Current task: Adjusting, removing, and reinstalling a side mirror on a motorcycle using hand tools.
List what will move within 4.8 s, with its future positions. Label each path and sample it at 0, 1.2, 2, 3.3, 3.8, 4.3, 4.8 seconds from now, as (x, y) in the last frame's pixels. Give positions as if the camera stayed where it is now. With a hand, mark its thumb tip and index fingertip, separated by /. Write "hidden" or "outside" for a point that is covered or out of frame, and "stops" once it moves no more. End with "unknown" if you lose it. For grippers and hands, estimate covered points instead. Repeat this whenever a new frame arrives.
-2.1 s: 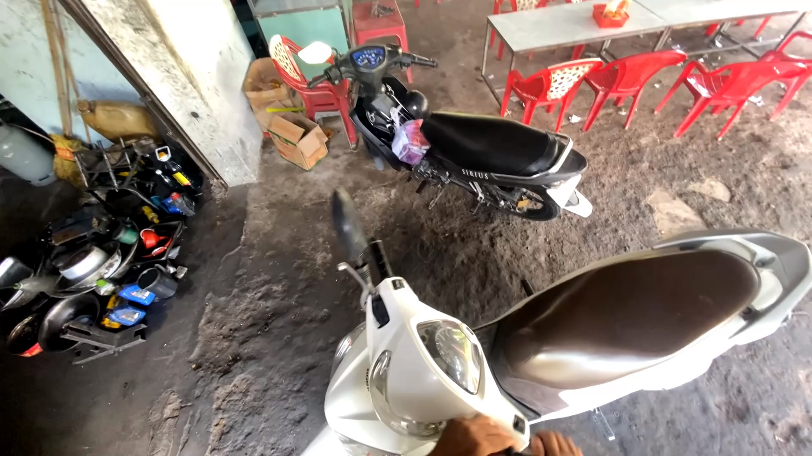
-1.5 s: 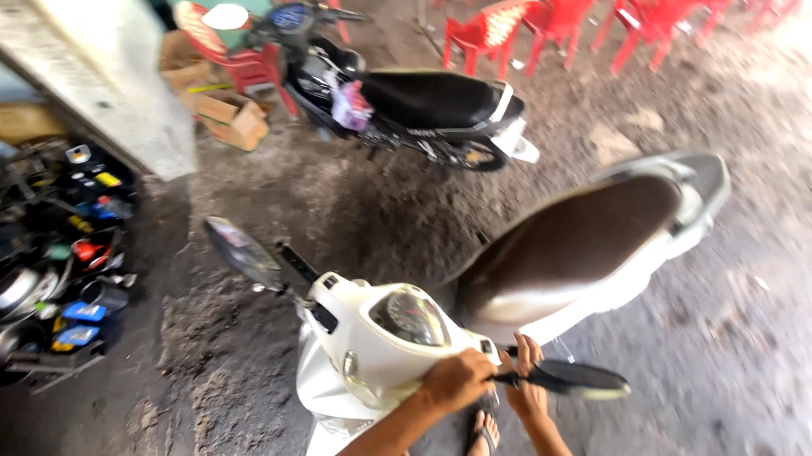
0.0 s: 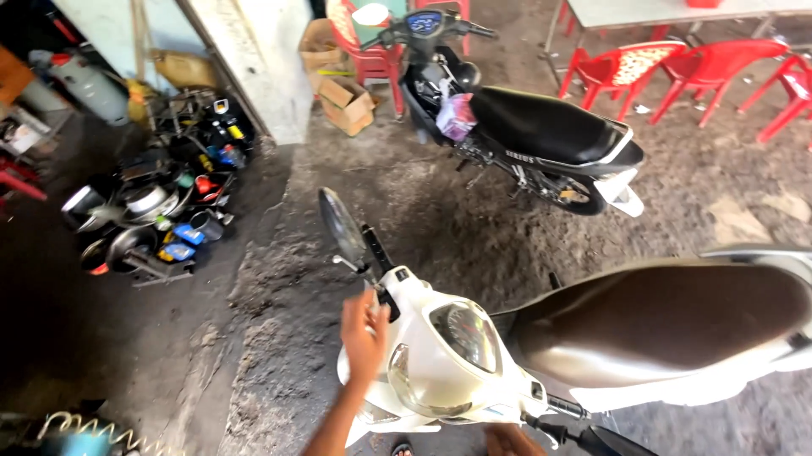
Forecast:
black side mirror: (341, 227) (290, 210) (291, 208) (305, 208) (310, 213) (318, 215) (320, 215)
left hand: (387, 313)/(380, 302) (387, 285)/(374, 283) (389, 281)/(373, 281) (382, 280)/(378, 276) (376, 270)/(374, 288) (365, 268)/(377, 262) (364, 258)/(370, 263)

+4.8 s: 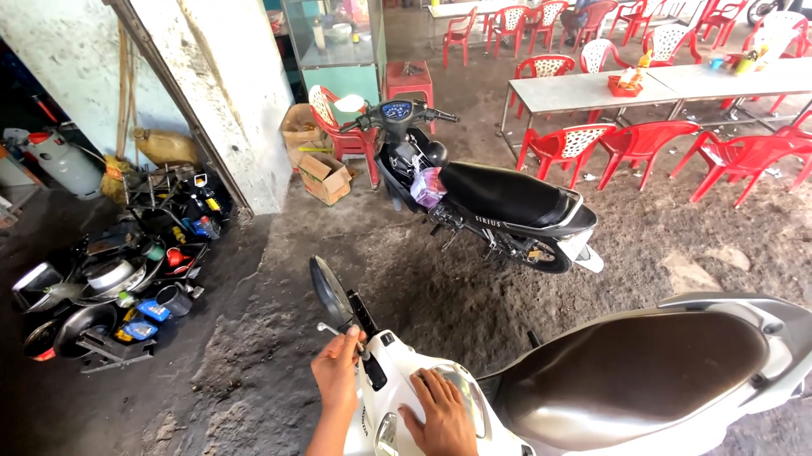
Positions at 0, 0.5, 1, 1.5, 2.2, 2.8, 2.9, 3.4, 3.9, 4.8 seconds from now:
left hand: (352, 330)/(358, 334) (349, 326)/(355, 323) (346, 334)/(359, 326) (347, 328)/(355, 329) (347, 330)/(357, 323) (367, 315)/(363, 325) (366, 307)/(359, 326) (355, 312)/(342, 332) (356, 308)/(346, 326) (352, 314)/(343, 332)
right hand: (403, 410)/(417, 377) (402, 408)/(415, 376) (402, 407)/(414, 375) (402, 407)/(414, 375) (402, 406)/(414, 375) (402, 407)/(413, 375) (400, 406)/(412, 375) (397, 405)/(409, 377) (406, 394)/(404, 380) (395, 413)/(407, 383)

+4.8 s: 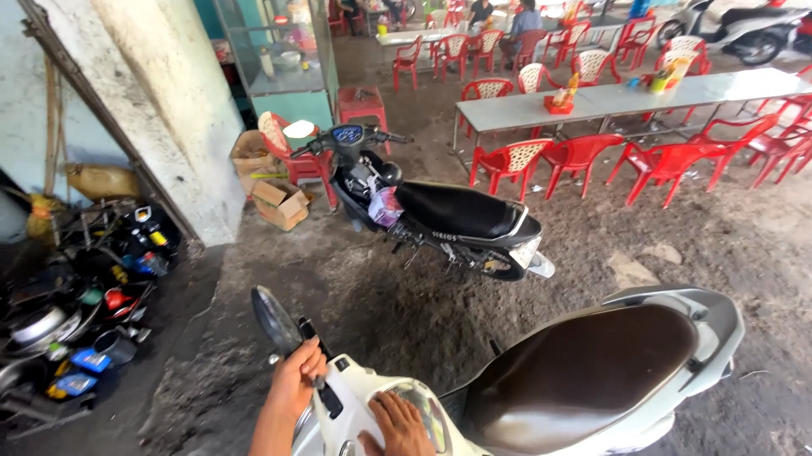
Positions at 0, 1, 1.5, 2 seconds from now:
left hand: (312, 338)/(304, 358) (317, 346)/(308, 371) (305, 356)/(301, 362) (298, 353)/(297, 354)

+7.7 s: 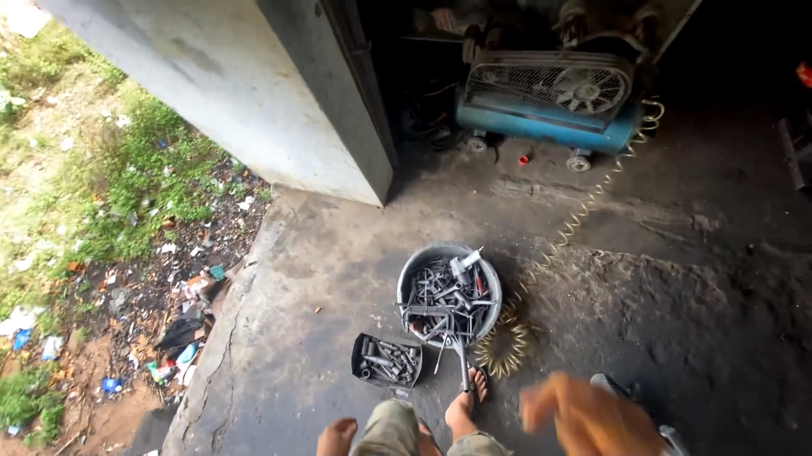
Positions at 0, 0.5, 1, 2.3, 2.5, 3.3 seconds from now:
red-handled screwdriver: (478, 284) (478, 284) (478, 284) (478, 284) (478, 284) (479, 248)
left hand: (359, 422)/(356, 417) (367, 320)/(366, 320) (382, 229)/(375, 226) (373, 230)/(366, 228) stops

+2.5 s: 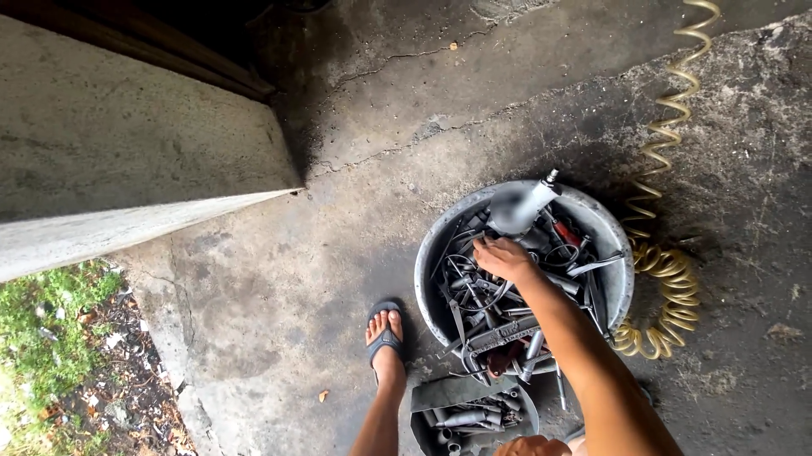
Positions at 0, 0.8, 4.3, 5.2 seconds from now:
red-handled screwdriver: (565, 233) (550, 236) hidden outside
right hand: (484, 255)/(486, 250) (561, 250)/(562, 245) unknown

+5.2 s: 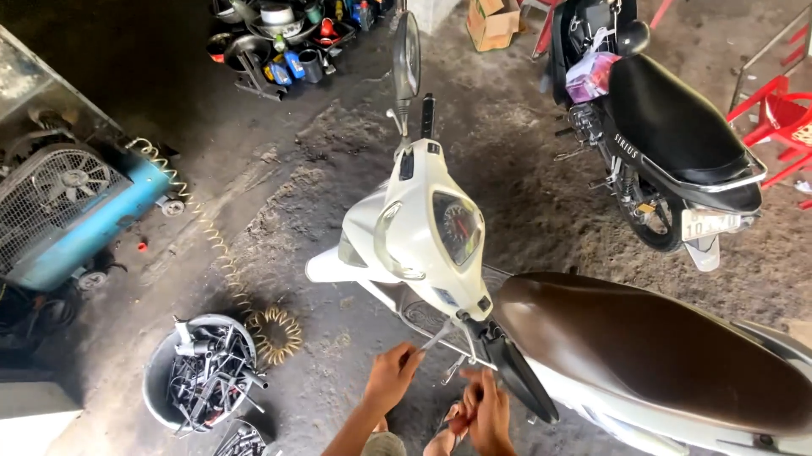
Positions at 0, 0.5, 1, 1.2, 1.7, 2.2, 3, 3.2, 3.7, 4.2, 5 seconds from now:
black side mirror: (523, 380) (523, 380) (523, 380) (523, 380) (523, 380) (523, 380) (523, 380) (523, 380) (523, 380) (523, 380) (538, 388)
silver open-end wrench: (435, 338) (448, 329) (444, 320) (444, 321) (457, 344) (467, 345) (439, 387) (438, 385) (440, 385) (452, 380) hidden
red-handled screwdriver: (461, 421) (441, 367) (437, 357) (438, 355) (452, 370) hidden hidden hidden hidden hidden hidden
left hand: (421, 355)/(416, 364) (438, 334)/(433, 340) (431, 327)/(429, 328) (432, 329)/(430, 330) (448, 357)/(449, 358) (462, 346)/(466, 345) (445, 345)/(457, 369) (444, 348)/(456, 371) (442, 358)/(447, 373) (442, 371)/(448, 368) (479, 346)/(480, 353)
right hand: (489, 372)/(463, 377) (468, 323)/(456, 315) (462, 317)/(453, 311) (464, 317)/(455, 312) (473, 321)/(460, 322) (474, 333)/(462, 336) (437, 362)/(441, 342) (437, 366)/(442, 343) (445, 371)/(452, 340) (483, 410)/(471, 413) (499, 361)/(505, 372)

